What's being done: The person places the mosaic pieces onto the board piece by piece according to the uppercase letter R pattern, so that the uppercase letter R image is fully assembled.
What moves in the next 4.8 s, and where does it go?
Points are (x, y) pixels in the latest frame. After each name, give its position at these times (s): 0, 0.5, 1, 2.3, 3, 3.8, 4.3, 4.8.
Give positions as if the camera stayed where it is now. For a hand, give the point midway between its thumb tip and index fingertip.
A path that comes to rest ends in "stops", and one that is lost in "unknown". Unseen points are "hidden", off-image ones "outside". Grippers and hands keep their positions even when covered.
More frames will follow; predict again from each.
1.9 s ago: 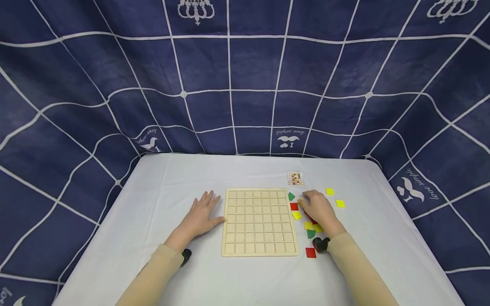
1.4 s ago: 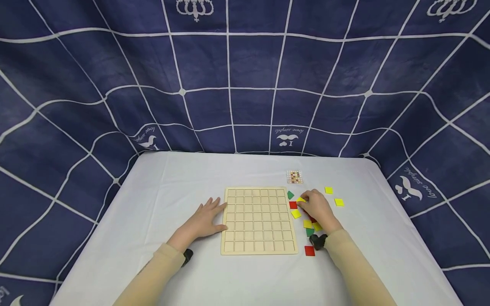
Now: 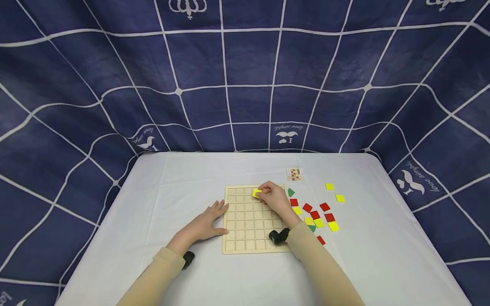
yellow square tile: (256, 193) (249, 198) stops
red square tile: (307, 207) (307, 207) (307, 207) (308, 206) (299, 198) (259, 195) stops
right hand: (255, 194) (246, 198) (246, 198) (303, 210) (295, 201) (257, 195) (254, 197) (253, 198)

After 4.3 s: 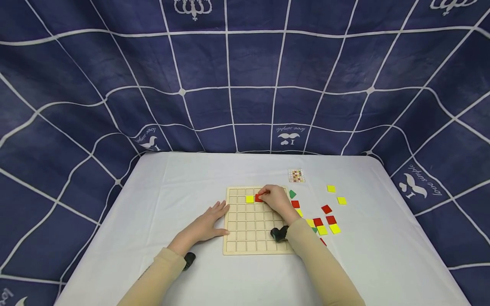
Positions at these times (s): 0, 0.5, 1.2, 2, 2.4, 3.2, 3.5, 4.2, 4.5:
yellow square tile: (299, 212) (299, 212) (299, 212) (298, 213) (298, 214) (276, 195) (268, 196) stops
right hand: (256, 198) (255, 199) (288, 201) (294, 216) (295, 219) (274, 197) (266, 195) stops

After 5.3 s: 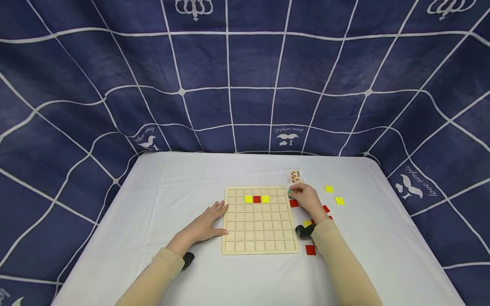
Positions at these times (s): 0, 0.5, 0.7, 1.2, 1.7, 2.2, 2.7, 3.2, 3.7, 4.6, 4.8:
green quarter-circle tile: (290, 193) (290, 195) (292, 198) (293, 199) (291, 194) (280, 193) (273, 198) stops
right hand: (288, 193) (287, 197) (288, 200) (292, 203) (291, 193) (277, 194) (272, 198) (271, 200) (289, 194) (294, 212) (294, 213)

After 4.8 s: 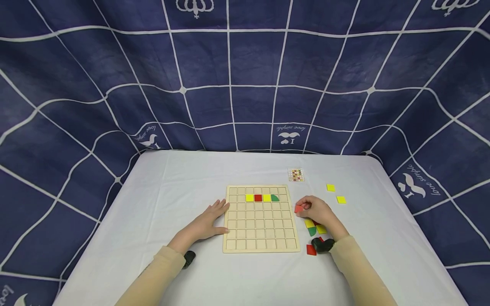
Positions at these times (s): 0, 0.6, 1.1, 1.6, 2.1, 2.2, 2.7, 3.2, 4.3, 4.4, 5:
red square tile: (299, 209) (297, 203) (280, 202) (277, 205) stops
green quarter-circle tile: (312, 230) (312, 230) (312, 230) (312, 230) (312, 230) (312, 230) (312, 230) (312, 229) (306, 222) (302, 217) (278, 213)
right hand: (295, 212) (296, 204) (278, 202) (274, 205) (276, 205) (278, 203) (300, 213) (308, 234) (303, 228) (298, 222) (276, 213)

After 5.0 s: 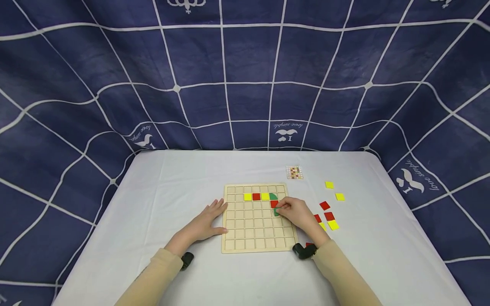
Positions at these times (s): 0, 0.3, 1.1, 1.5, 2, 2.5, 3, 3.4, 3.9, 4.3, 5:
yellow square tile: (333, 224) (333, 224) (333, 224) (333, 224) (333, 224) (333, 224) (333, 224) (333, 222) (333, 222) (311, 215) (273, 210)
right hand: (275, 212) (272, 214) (273, 214) (293, 204) (326, 203) (327, 215) (328, 219) (332, 225) (330, 227) (307, 219) (270, 212)

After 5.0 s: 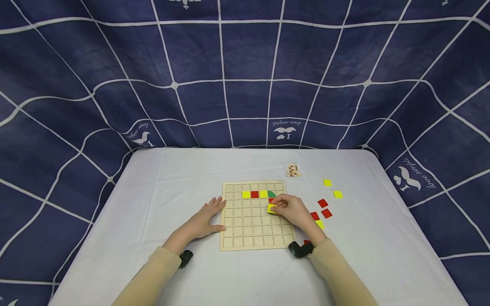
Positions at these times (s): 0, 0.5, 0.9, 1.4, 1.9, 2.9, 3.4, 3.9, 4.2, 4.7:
red square tile: hidden hidden hidden hidden hidden (323, 201) (307, 195) (272, 198) (261, 203) (258, 210)
right hand: (269, 210) (261, 210) (262, 211) (266, 207) (304, 195) (322, 206) (306, 198) (269, 200) (259, 204) (253, 211)

